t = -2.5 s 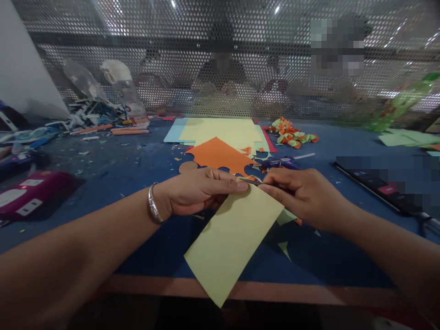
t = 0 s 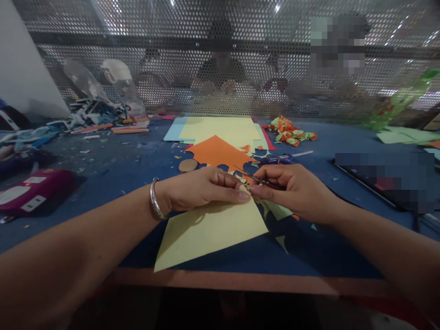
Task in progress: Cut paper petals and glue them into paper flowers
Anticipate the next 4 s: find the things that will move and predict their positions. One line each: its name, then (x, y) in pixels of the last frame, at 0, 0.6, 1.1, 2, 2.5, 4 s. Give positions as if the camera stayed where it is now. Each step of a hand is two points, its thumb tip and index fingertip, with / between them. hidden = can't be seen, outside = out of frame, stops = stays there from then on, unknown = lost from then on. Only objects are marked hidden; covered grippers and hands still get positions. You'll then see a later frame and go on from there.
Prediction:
pale yellow paper sheet: (210, 229) (169, 180) stops
dark-handled scissors: (261, 182) (273, 165) (273, 162) (266, 180) (266, 173) (264, 172)
small orange and yellow paper petal: hidden (258, 171) (255, 170) (239, 168) (241, 170) (242, 174)
left hand: (256, 199)/(247, 208) (192, 149)/(189, 143) (266, 184)/(256, 169) (248, 173)/(240, 167) (258, 183)/(247, 169) (255, 199)/(253, 174)
right hand: (246, 195)/(252, 194) (257, 174)/(261, 179) (256, 171)/(261, 178) (251, 189)/(250, 181) (252, 182)/(254, 181) (246, 185)/(255, 186)

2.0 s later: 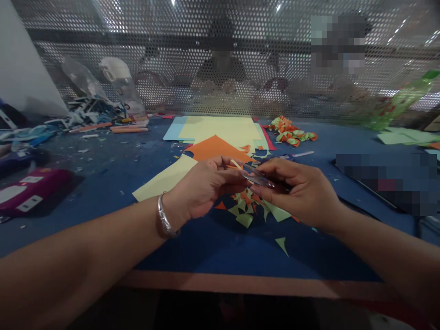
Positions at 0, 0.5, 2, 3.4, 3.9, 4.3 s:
dark-handled scissors: (267, 182) (267, 175) (265, 174) (268, 175) (267, 173) (274, 169)
small orange and yellow paper petal: (239, 169) (241, 171) (242, 174) (245, 177) (244, 175) (224, 153)
left hand: (248, 174)/(240, 168) (258, 184)/(247, 169) (255, 200)/(253, 175) (254, 203)/(252, 177) (257, 191)/(251, 174) (232, 154)/(223, 148)
right hand: (251, 190)/(250, 182) (252, 183)/(254, 182) (246, 186)/(255, 187) (250, 180)/(257, 186) (249, 182)/(256, 186) (262, 177)/(265, 173)

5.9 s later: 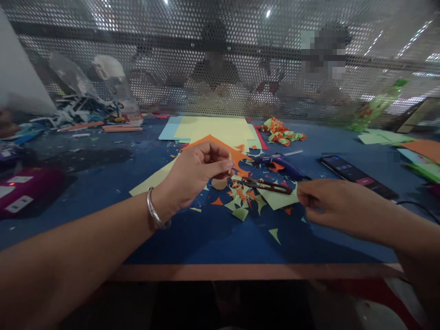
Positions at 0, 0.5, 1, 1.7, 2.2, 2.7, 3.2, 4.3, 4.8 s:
small orange and yellow paper petal: (230, 163) (234, 169) (231, 168) (236, 168) (237, 169) (237, 172) (241, 172) (236, 172) (233, 177)
left hand: (236, 164)/(227, 158) (237, 170)/(231, 166) (236, 169)/(229, 166) (238, 168)/(231, 165) (230, 154)/(234, 164) (241, 161)/(237, 161) (241, 163)/(243, 159) (240, 160)/(240, 153) (240, 173)/(231, 167)

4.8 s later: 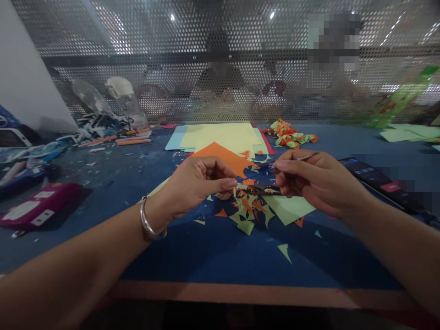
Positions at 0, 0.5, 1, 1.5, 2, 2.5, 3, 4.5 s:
small orange and yellow paper petal: (235, 189) (235, 188) (236, 188) (235, 189) (235, 189) (233, 187) (231, 181) (215, 169)
left hand: (242, 185)/(233, 178) (240, 182)/(235, 181) (240, 186)/(238, 178) (237, 189)/(233, 178) (239, 193)/(234, 179) (238, 192)/(237, 175) (239, 189)/(233, 171) (218, 171)/(218, 164)
right hand: (272, 163)/(281, 172) (271, 165)/(281, 176) (269, 168)/(277, 177) (269, 170)/(275, 180) (268, 175)/(271, 178) (268, 172)/(272, 176) (270, 167)/(276, 173) (280, 163)/(284, 168)

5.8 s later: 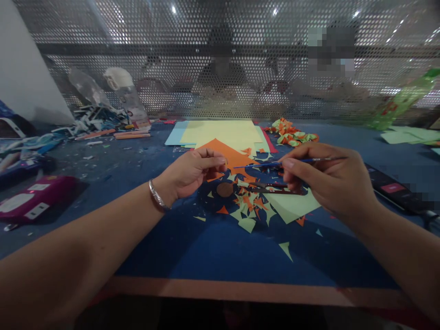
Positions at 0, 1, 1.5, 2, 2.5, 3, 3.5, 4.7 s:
thin blue stick: (282, 163) (282, 162) (283, 162) (284, 162) (283, 166) (280, 182) (281, 184) (297, 176)
small orange and yellow paper petal: (225, 164) (232, 166) (232, 165) (233, 165) (231, 165) (232, 167) (230, 165) (257, 180)
left hand: (229, 160)/(222, 161) (234, 164)/(227, 164) (234, 168)/(228, 161) (234, 168)/(230, 162) (235, 167)/(229, 159) (236, 167)/(226, 154) (234, 166)/(228, 153) (262, 183)/(254, 165)
right hand: (281, 162)/(283, 167) (282, 162)/(284, 167) (283, 161)/(284, 167) (285, 161)/(286, 168) (281, 167)/(281, 173) (274, 184)/(267, 187) (275, 187)/(271, 189) (262, 183)/(262, 183)

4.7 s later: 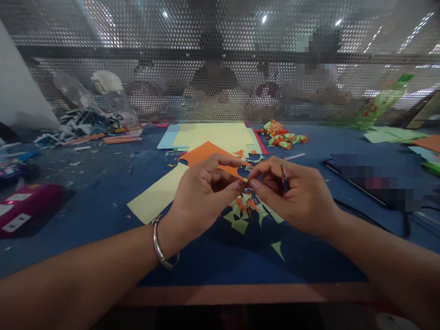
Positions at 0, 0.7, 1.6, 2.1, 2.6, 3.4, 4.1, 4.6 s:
thin blue stick: (284, 177) (282, 175) (285, 173) (278, 169) hidden hidden hidden hidden
small orange and yellow paper petal: (247, 182) (245, 181) (245, 178) (231, 180) hidden hidden hidden hidden
left hand: (251, 185)/(243, 167) (248, 184)/(245, 168) (246, 176)/(236, 165) (236, 184)/(227, 172) (221, 196)/(226, 191) (223, 192)/(223, 192) (226, 190)/(227, 180) (238, 191)/(236, 194)
right hand: (251, 185)/(252, 185) (252, 184)/(251, 187) (253, 180)/(252, 183) (253, 180)/(256, 183) (257, 193)/(257, 194) (242, 223)/(250, 228) (247, 225)/(254, 231) (247, 196)/(252, 205)

